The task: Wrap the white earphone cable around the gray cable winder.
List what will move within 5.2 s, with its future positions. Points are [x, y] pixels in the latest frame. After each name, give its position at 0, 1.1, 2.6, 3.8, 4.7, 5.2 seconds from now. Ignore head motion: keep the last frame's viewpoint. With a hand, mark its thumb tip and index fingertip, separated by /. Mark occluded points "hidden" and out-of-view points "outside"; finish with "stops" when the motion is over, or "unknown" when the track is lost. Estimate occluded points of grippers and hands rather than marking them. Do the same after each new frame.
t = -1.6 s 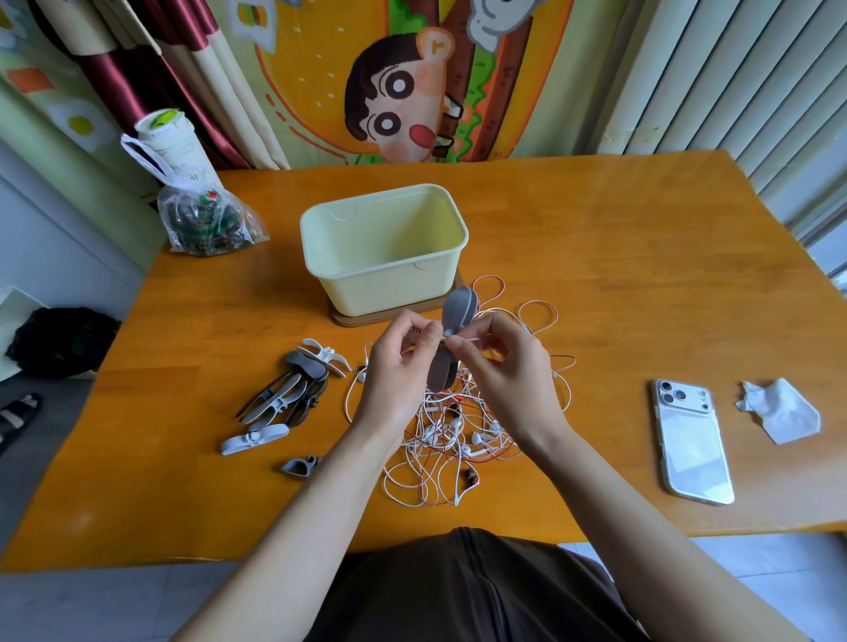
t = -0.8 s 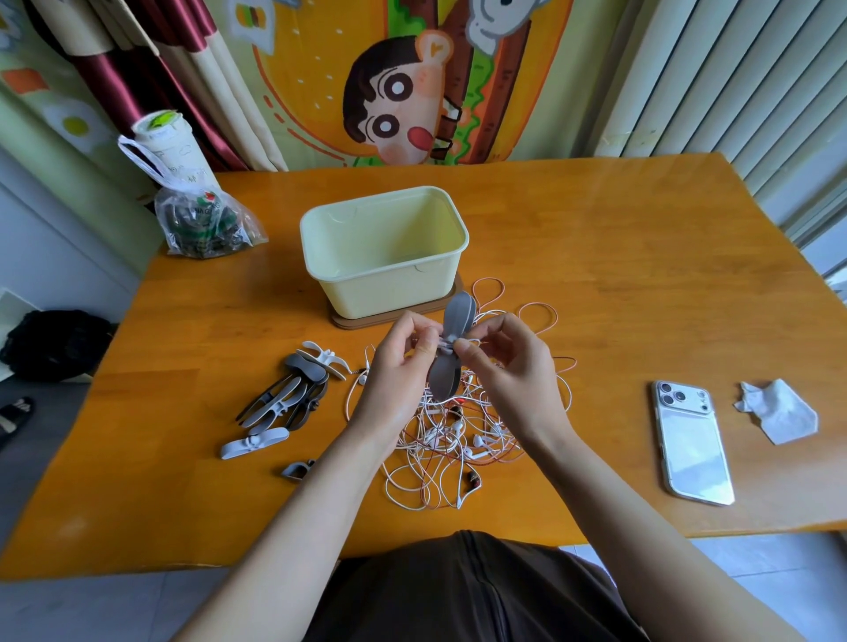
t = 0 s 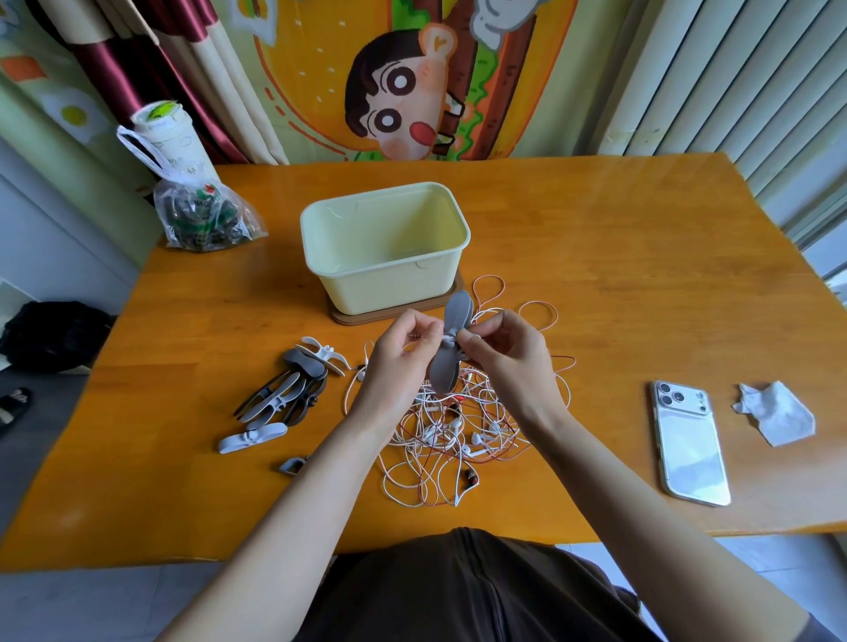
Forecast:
gray cable winder with white earphones: [450, 342] [441, 344] [448, 347] [451, 353] [438, 328] [424, 314]
left hand: [441, 321]/[450, 333] [433, 324]/[427, 315] [440, 324]/[426, 322] [436, 334]/[436, 336] [424, 321]/[418, 322] [413, 302]/[396, 299]
right hand: [457, 332]/[468, 339] [454, 336]/[461, 345] [456, 345]/[465, 351] [455, 348]/[472, 347] [439, 328]/[444, 316] [422, 314]/[440, 297]

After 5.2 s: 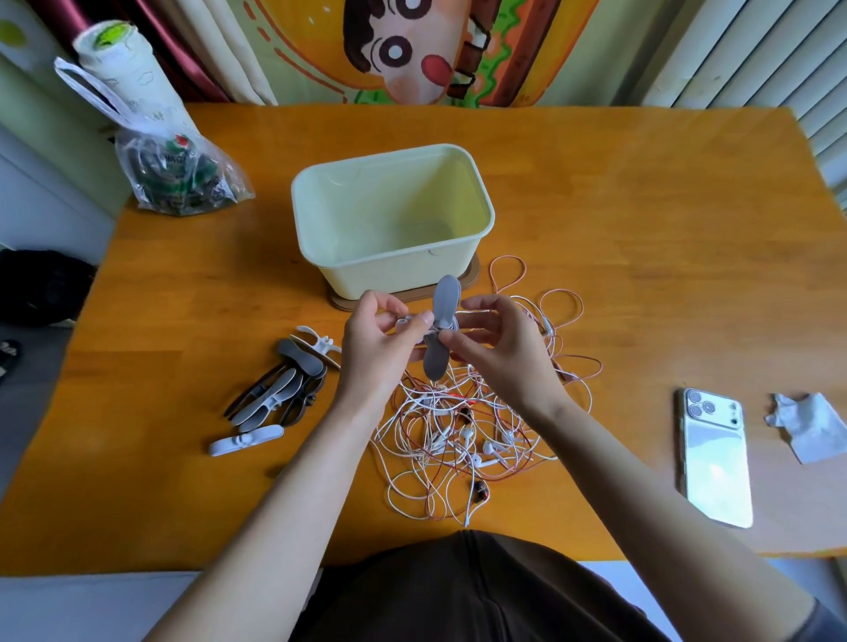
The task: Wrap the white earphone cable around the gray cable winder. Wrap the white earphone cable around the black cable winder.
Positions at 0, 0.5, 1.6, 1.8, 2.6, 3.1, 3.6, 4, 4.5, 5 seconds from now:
gray cable winder with white earphones: [441, 328] [437, 332] [461, 322] [461, 325] [428, 272] [391, 186] [379, 237] stops
white wired earphones: [434, 434] [434, 434] [434, 434] [434, 434] [434, 434] [434, 434] [434, 434] [434, 434] [434, 434] [435, 406]
left hand: [427, 313]/[408, 310] [424, 317]/[418, 320] [438, 320]/[447, 322] [442, 320]/[450, 334] [412, 271]/[408, 276] [346, 252]/[341, 244] [353, 271]/[348, 263] [352, 268]/[348, 260] [347, 309]/[352, 301] [378, 357]/[380, 356]
right hand: [438, 331]/[460, 307] [434, 334]/[449, 309] [447, 329]/[471, 306] [445, 333]/[478, 313] [427, 294]/[444, 258] [391, 204]/[409, 182] [385, 249]/[397, 243] [386, 243]/[400, 245] [372, 259]/[368, 249] [395, 358]/[395, 364]

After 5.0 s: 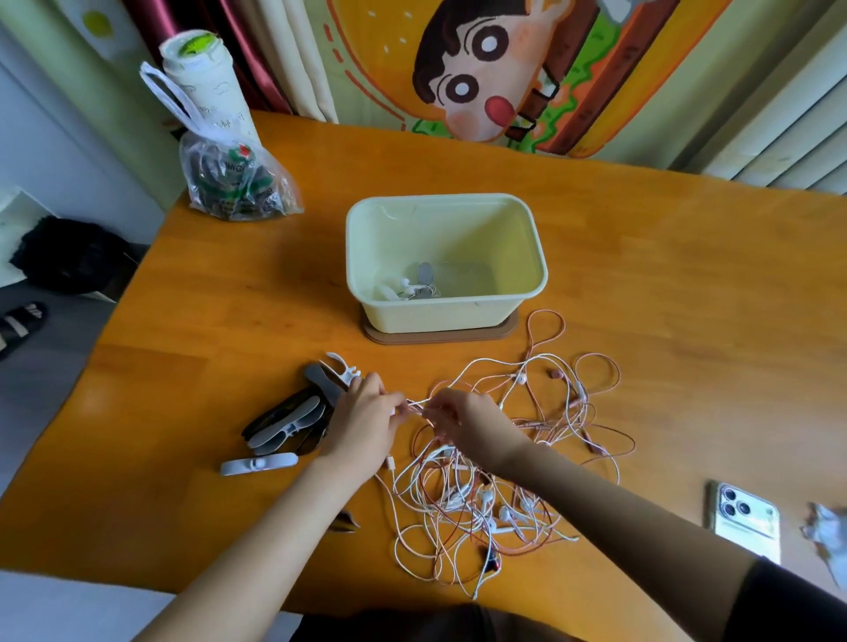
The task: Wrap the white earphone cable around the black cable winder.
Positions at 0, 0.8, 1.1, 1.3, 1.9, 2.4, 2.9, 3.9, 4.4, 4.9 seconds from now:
white wired earphones: [450, 450] [474, 399] [468, 420] [465, 423] [468, 425] [469, 428] [477, 430] [477, 425] [501, 417] [495, 418]
left hand: [407, 403]/[408, 400] [470, 387]/[472, 401] [496, 419]/[495, 424] [490, 431]/[497, 431] [464, 437]/[465, 447] [472, 444]/[472, 443] [480, 460]/[480, 463] [457, 456]/[460, 444] [557, 473]/[542, 481] [540, 452]/[541, 480]
right hand: [426, 408]/[423, 412] [550, 362]/[551, 366] [493, 415]/[500, 335] [503, 412]/[493, 383] [545, 417]/[555, 363] [530, 410]/[515, 439] [555, 391]/[529, 410] [551, 406]/[538, 411] [560, 374]/[544, 383] [525, 381]/[512, 395]

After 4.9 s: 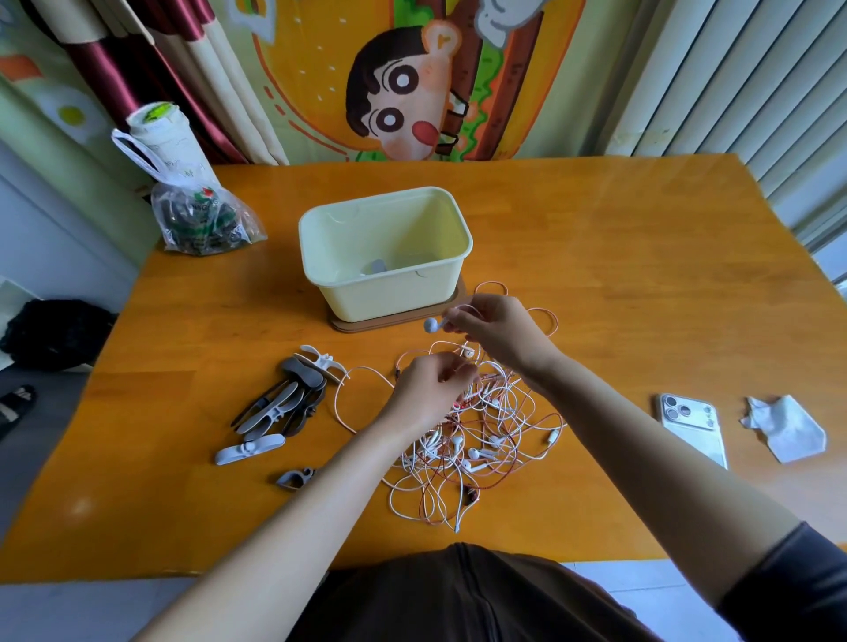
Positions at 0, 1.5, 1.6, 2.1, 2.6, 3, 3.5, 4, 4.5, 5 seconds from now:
white wired earphones: [458, 377] [464, 321] [459, 322] [466, 322] [462, 320] [456, 308] [450, 322] [462, 250] [462, 306] [464, 323]
left hand: [474, 362]/[477, 383] [410, 296]/[428, 315] [393, 299]/[412, 316] [460, 316]/[472, 310] [454, 321]/[460, 320] [431, 303]/[444, 305] [409, 338]/[414, 364] [416, 319]/[427, 333] [469, 290]/[478, 303] [406, 362]/[417, 385]
right hand: [450, 307]/[443, 321] [487, 333]/[505, 347] [491, 330]/[500, 347] [470, 315]/[470, 331] [470, 293]/[465, 312] [480, 315]/[473, 313] [488, 291]/[490, 322] [531, 200]/[536, 224] [460, 302]/[453, 290] [546, 254]/[528, 278]

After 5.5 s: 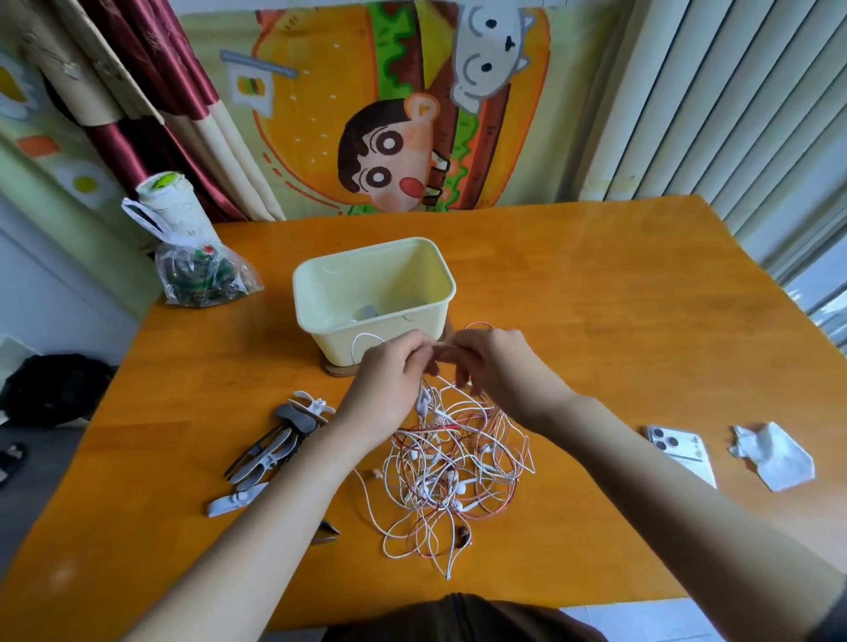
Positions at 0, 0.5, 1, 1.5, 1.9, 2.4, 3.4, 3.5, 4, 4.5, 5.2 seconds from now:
white wired earphones: [434, 371] [454, 360] [446, 374] [451, 380] [446, 366] [436, 377] [447, 408] [446, 413] [435, 403] [428, 386] [440, 401]
left hand: [429, 344]/[442, 355] [420, 382]/[430, 394] [431, 362]/[433, 373] [458, 369]/[448, 371] [410, 359]/[416, 355] [436, 373]/[434, 362] [444, 388]/[459, 406] [433, 401]/[444, 430] [404, 388]/[415, 348] [375, 381]/[394, 392] [435, 364]/[450, 383]
right hand: [446, 348]/[446, 366] [480, 285]/[463, 308] [455, 315]/[442, 337] [457, 333]/[444, 357] [503, 328]/[488, 346] [438, 345]/[443, 366] [460, 373]/[459, 375] [471, 376]/[471, 378] [463, 375]/[476, 380] [470, 387]/[482, 403] [440, 371]/[455, 382]

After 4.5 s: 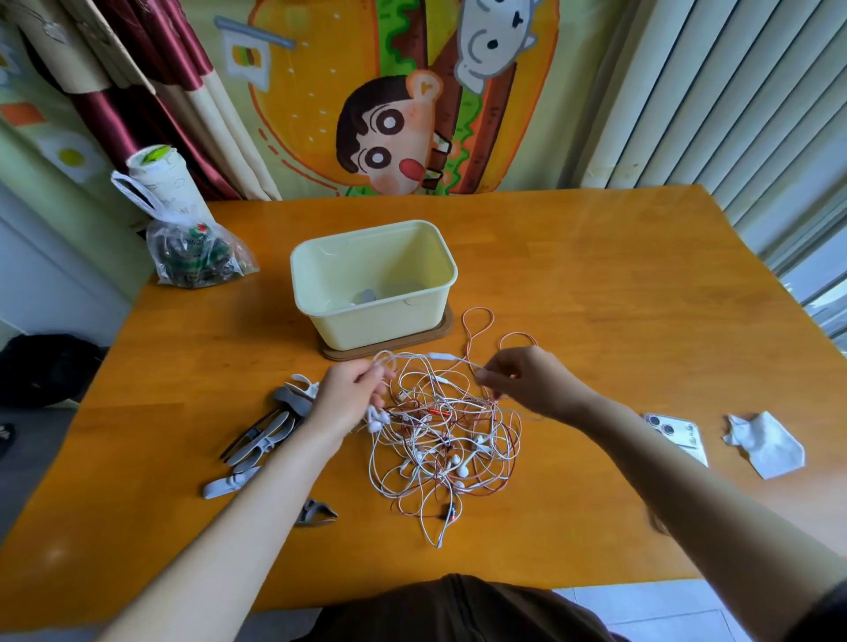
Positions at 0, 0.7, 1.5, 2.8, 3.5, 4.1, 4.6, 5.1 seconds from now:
white wired earphones: [430, 371] [443, 385] [461, 353] [456, 349] [480, 389] [469, 408] [439, 410] [411, 424]
left hand: [376, 365]/[395, 376] [438, 348]/[454, 368] [462, 328]/[452, 277] [467, 356]/[471, 308] [459, 373]/[471, 377] [455, 410]/[456, 414] [458, 429]/[462, 424] [349, 433]/[353, 425]
right hand: [472, 372]/[484, 388] [444, 355]/[458, 366] [478, 286]/[488, 293] [477, 321]/[480, 335] [573, 376]/[579, 357] [503, 383]/[497, 400] [439, 417]/[443, 411] [421, 420]/[420, 433]

